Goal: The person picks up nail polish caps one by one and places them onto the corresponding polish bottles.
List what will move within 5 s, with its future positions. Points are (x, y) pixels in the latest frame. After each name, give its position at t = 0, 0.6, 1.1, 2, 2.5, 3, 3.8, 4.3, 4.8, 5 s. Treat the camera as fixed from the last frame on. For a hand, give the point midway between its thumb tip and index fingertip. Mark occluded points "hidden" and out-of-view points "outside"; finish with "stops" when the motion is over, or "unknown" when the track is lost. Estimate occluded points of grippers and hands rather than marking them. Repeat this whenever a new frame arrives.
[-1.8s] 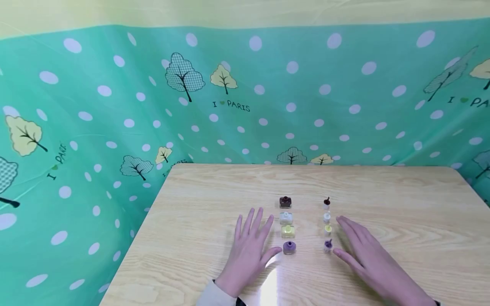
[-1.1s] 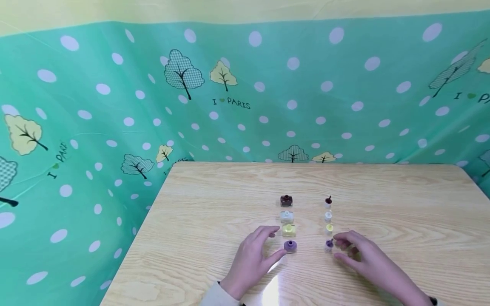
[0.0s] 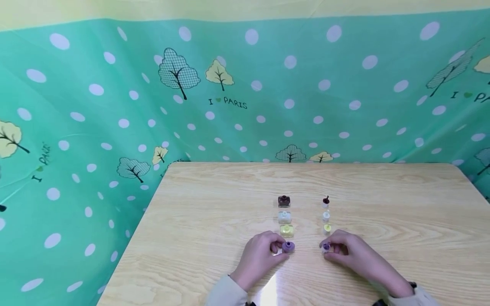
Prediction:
white cap with purple brush: (326, 247) (322, 245) (319, 242) (315, 233) (313, 238) (308, 238) (300, 239) stops
right hand: (320, 254) (317, 253) (319, 250) (320, 237) (316, 242) (309, 244) (299, 243) (294, 242) (294, 242) (296, 238)

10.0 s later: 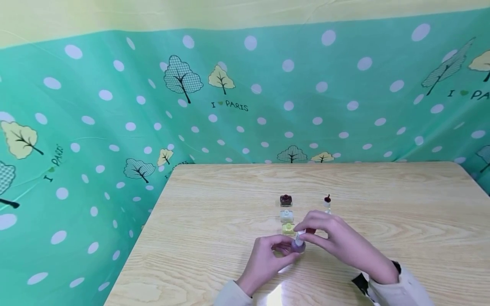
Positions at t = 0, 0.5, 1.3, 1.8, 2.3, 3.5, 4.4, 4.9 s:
purple nail polish bottle: (298, 247) (297, 247) (295, 246) (294, 244) (293, 244) (291, 252) stops
white cap with purple brush: (299, 237) (300, 237) (298, 236) (298, 235) (297, 235) (292, 246) stops
left hand: (298, 251) (298, 251) (294, 252) (295, 247) (293, 248) (290, 257) (285, 257) (277, 238)
right hand: (296, 239) (295, 241) (293, 240) (293, 239) (293, 237) (318, 246) (330, 246) (333, 237)

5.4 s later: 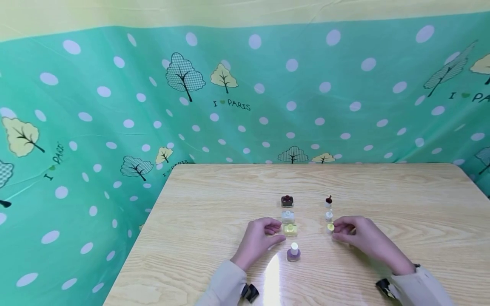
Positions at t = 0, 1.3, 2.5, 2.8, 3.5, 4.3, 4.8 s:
white cap with yellow brush: (330, 228) (329, 229) (322, 217) (320, 218) (315, 219) (312, 221) (308, 223)
right hand: (332, 234) (326, 235) (320, 221) (318, 223) (315, 224) (311, 227) (307, 228)

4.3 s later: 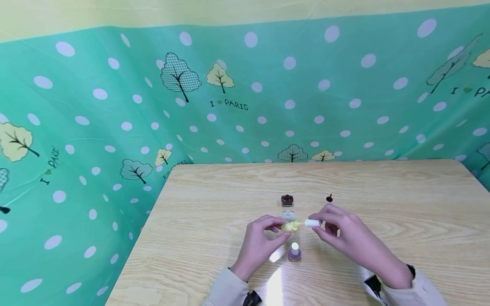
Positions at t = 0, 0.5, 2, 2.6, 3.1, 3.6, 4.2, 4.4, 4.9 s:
white cap with yellow brush: (311, 223) (308, 225) (301, 227) stops
right hand: (310, 228) (306, 229) (302, 230) (302, 233) (300, 231) (302, 231) stops

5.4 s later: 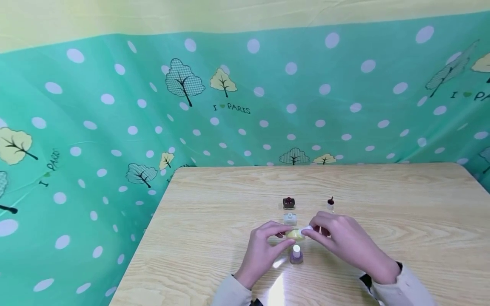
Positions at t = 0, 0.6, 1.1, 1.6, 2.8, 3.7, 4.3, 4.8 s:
white cap with yellow brush: (305, 230) (306, 232) (301, 231) (301, 229) (301, 228) (296, 231) (291, 230) (291, 230)
right hand: (304, 236) (306, 236) (303, 233) (301, 231) (299, 229) (313, 230) (324, 227) (335, 224)

